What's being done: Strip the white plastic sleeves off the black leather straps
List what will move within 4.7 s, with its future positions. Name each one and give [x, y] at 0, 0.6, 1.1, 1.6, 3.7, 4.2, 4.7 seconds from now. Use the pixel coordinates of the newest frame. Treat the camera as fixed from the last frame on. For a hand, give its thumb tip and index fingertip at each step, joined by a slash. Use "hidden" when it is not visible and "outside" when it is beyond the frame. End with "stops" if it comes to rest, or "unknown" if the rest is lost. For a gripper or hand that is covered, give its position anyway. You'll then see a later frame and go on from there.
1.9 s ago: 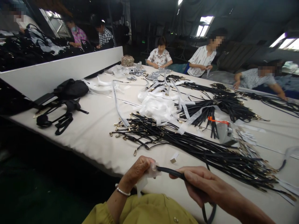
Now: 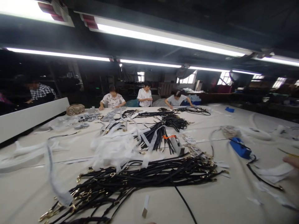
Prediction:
white plastic sleeve: hidden hidden [123, 223] outside outside hidden hidden

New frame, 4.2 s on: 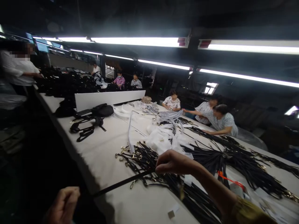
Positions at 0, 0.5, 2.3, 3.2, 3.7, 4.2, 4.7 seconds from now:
black leather strap with gold clasps: [126, 181] [108, 180] [147, 128] hidden hidden [133, 121] [133, 121]
white plastic sleeve: [104, 191] [77, 194] [147, 128] hidden hidden [133, 121] [133, 121]
black strap in white sleeve: [129, 129] [129, 129] [129, 129] [129, 129] [134, 124] [141, 115] [141, 115]
black leather strap with gold clasps: hidden hidden hidden hidden hidden outside [185, 204]
right hand: [156, 173]/[157, 173] [136, 169]/[137, 171] [145, 161]/[145, 159] [167, 170]/[166, 170] [173, 164]/[172, 166] outside [184, 206]/[185, 200]

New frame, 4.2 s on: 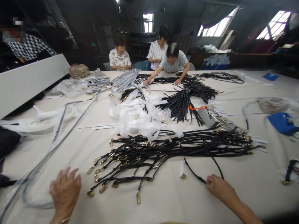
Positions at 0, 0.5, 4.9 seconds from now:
black leather strap with gold clasps: [201, 179] [185, 158] outside
left hand: [79, 175]/[81, 167] [145, 136]/[148, 127] unknown
right hand: [210, 183]/[210, 186] [186, 160]/[184, 153] outside

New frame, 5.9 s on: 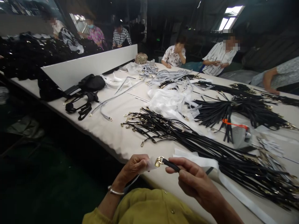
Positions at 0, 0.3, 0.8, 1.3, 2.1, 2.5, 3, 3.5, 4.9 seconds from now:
black leather strap with gold clasps: [172, 165] [166, 163] [154, 173] [165, 172] [162, 161] [154, 134] [149, 153] [137, 150] [150, 158]
white plastic sleeve: [150, 164] [149, 164] [147, 172] [135, 177] [133, 165] [143, 131] [134, 152] [125, 160] [143, 159]
bunch of flat white plastic sleeves: [224, 180] [224, 180] [224, 180] [260, 204] [266, 212] [233, 199] [182, 183] stops
left hand: [147, 160]/[149, 171] [146, 159]/[151, 170] [150, 169]/[150, 172] [137, 174]/[133, 182] [137, 161]/[132, 167] [147, 131]/[143, 135] [134, 149]/[134, 151] [126, 159]/[130, 158] [145, 160]/[146, 156]
right hand: [179, 171]/[169, 161] [172, 167]/[163, 159] [156, 177]/[151, 174] [191, 155]/[189, 148] [213, 157]/[209, 152] [193, 185]/[187, 169] [156, 155]/[156, 159] [143, 150]/[142, 149] [148, 160]/[150, 162]

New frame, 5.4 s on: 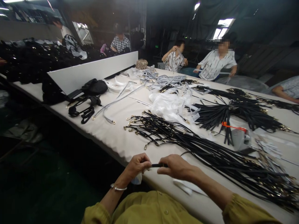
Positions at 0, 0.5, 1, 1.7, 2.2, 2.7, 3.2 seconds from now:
black leather strap with gold clasps: [158, 166] [161, 170] [166, 170] [168, 173] [170, 174] [172, 157] [149, 145]
white plastic sleeve: [138, 177] [155, 171] [161, 170] [163, 181] [166, 175] [124, 175] hidden
left hand: [151, 164]/[148, 165] [159, 165]/[157, 167] [163, 167]/[164, 171] [168, 173]/[163, 174] [165, 168]/[162, 173] [122, 172]/[123, 173] unknown
right hand: [159, 170]/[162, 171] [161, 170]/[163, 175] [167, 168]/[168, 175] [167, 171]/[166, 172] [172, 178]/[170, 178] [213, 143]/[219, 145] [180, 119]/[186, 122]

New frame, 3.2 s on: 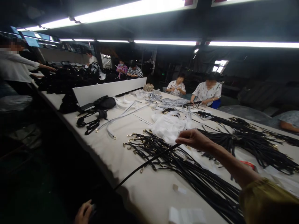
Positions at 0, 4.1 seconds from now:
black leather strap with gold clasps: [147, 163] [150, 106]
right hand: [177, 141]/[184, 144] [203, 205]/[204, 209]

